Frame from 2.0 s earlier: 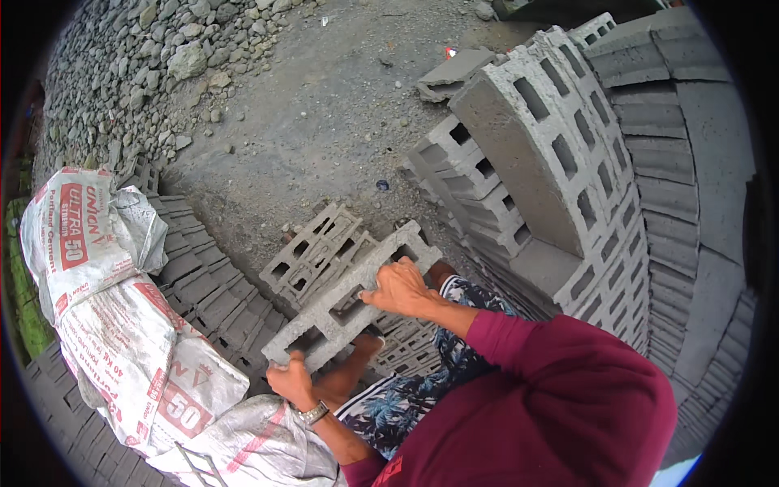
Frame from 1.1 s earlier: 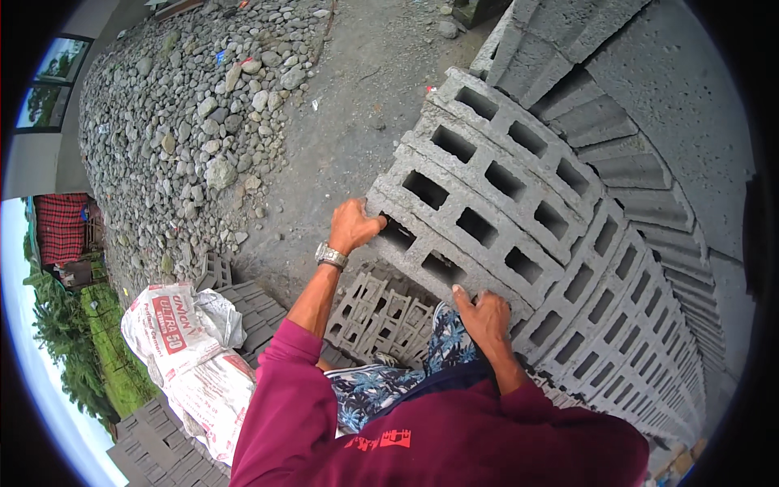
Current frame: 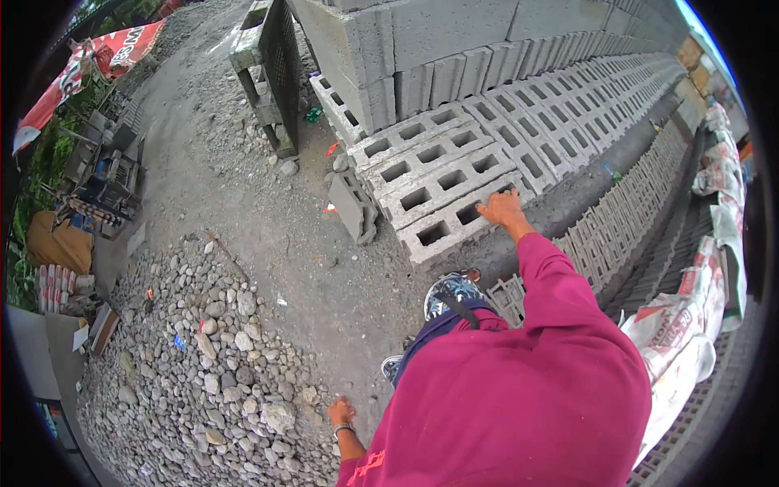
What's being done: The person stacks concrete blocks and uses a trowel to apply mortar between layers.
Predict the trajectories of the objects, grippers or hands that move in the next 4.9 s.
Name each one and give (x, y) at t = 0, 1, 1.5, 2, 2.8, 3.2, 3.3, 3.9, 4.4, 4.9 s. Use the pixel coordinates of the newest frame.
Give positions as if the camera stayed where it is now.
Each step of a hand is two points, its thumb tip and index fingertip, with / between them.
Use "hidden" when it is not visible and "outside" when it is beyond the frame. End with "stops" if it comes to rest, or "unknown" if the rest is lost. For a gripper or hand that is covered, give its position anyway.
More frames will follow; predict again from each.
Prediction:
left hand: (341, 395)/(346, 400) (319, 260)/(319, 263) (338, 238)/(340, 244) (368, 163)/(361, 184) (369, 172)/(362, 188) (367, 163)/(361, 183) (362, 176)/(363, 198) (388, 197)/(379, 207) (388, 205)/(374, 226) (403, 228)/(400, 240)
right hand: (478, 208)/(493, 202) (474, 212)/(492, 210) (490, 212)/(502, 211) (473, 175)/(483, 175) (422, 143)/(435, 141) (424, 130)/(439, 126) (439, 136)/(456, 138) (440, 167)/(455, 167) (462, 161)/(481, 164) (459, 192)/(475, 190)

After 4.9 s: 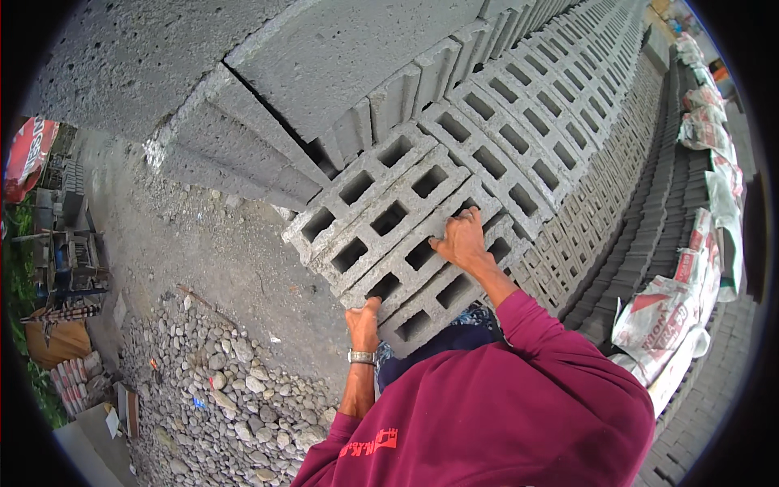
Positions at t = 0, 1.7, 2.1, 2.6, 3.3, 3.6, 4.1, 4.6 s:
left hand: (376, 300)/(375, 313) (399, 313)/(397, 325) (322, 342)/(321, 345) (307, 356)/(302, 349) (415, 294)/(402, 269) stops
right hand: (434, 240)/(454, 231) (455, 271)/(475, 258) (488, 326)/(488, 329) (442, 419)/(439, 420) (474, 405)/(470, 405) (481, 398)/(476, 400) (484, 394)/(479, 395) (462, 411)/(456, 411)

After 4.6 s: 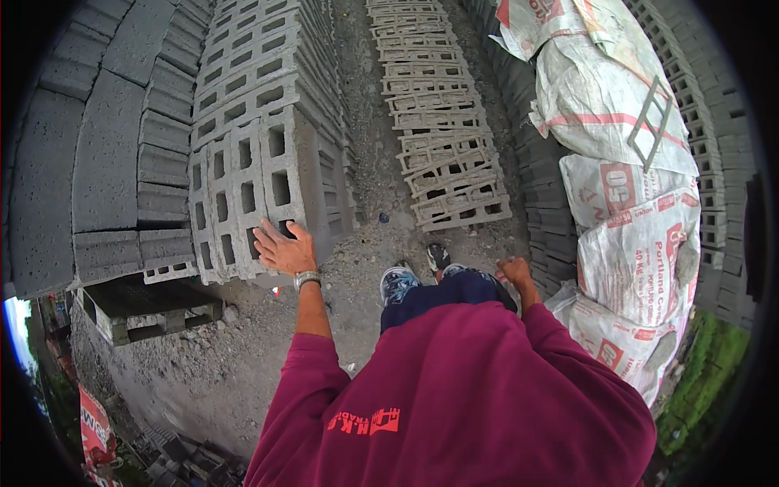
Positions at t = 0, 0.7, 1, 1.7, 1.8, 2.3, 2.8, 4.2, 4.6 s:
bundle of thin ladder-shaped frames: hidden hidden hidden (452, 195) (452, 195) (453, 200) (449, 182) (442, 156) (436, 137)
left hand: (288, 225)/(261, 221) (294, 221)/(266, 219) (294, 223)/(267, 219) (278, 197)/(256, 189) (281, 193)/(257, 185) (281, 196)/(253, 187) (281, 196)/(249, 193) (284, 215)/(251, 209) (284, 208)/(250, 204)
right hand: (497, 261)/(497, 266) (495, 263)/(494, 266) (504, 292)/(503, 297) (492, 266)/(493, 269) (473, 261)/(476, 263) (417, 225)/(425, 224) (412, 194)/(420, 193) (407, 147)/(415, 151) (398, 124)/(406, 128)

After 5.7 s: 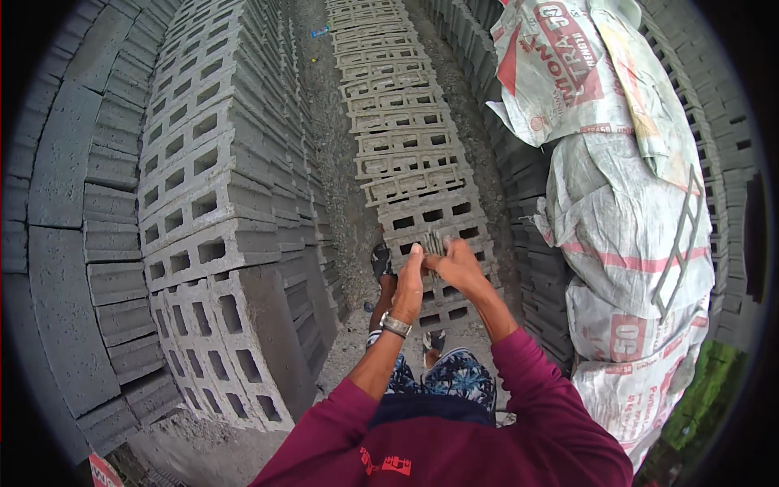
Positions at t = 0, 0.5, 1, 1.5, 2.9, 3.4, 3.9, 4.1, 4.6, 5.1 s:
bundle of thin ladder-shaped frames: (432, 246) (330, 216) (325, 210) (320, 199) (324, 215) (329, 222) (328, 238) (323, 263) (367, 387) outside
bundle of thin ladder-shaped frames: (411, 170) (411, 170) (404, 178) (411, 153) (408, 123) (404, 127) (399, 118) (421, 126) (473, 331) (529, 304)
left hand: (407, 250)/(427, 251) (323, 246)/(350, 247) (327, 260)/(351, 267) (326, 251)/(347, 257) (331, 261)/(350, 264) (332, 268)/(351, 273) (337, 272)/(352, 276) (335, 282)/(346, 285) (354, 385)/(363, 388) outside
right hand: (427, 257)/(437, 257) (361, 207)/(369, 209) (366, 189)/(377, 186) (368, 154)/(379, 156) (357, 112)/(365, 114) (354, 117)/(363, 118) (374, 129)/(386, 128) (431, 131)/(436, 130) (481, 301)/(480, 300) (556, 301)/(553, 296)

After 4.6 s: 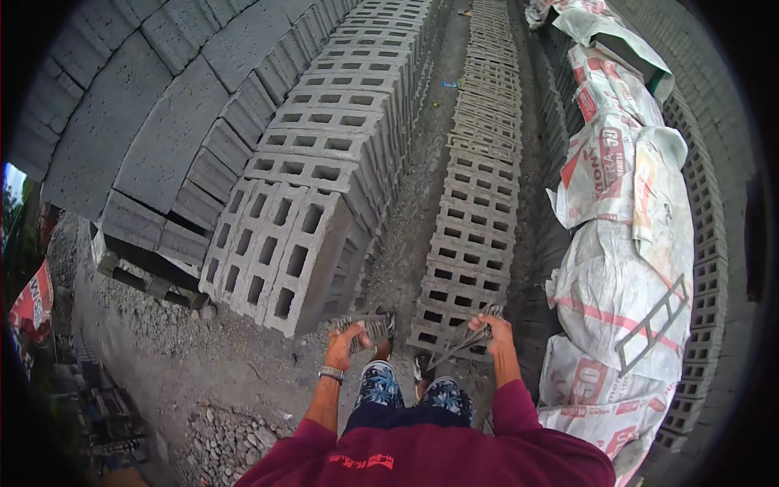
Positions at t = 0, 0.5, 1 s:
bundle of thin ladder-shaped frames: (369, 329) (287, 442) (259, 479)
bundle of thin ladder-shaped frames: (464, 338) (506, 351) (432, 364)
left hand: (358, 325)/(362, 332) (265, 444)/(272, 446) (267, 453)/(272, 456)
right hand: (482, 315)/(480, 315) (538, 336)/(537, 334) (399, 373)/(411, 367)

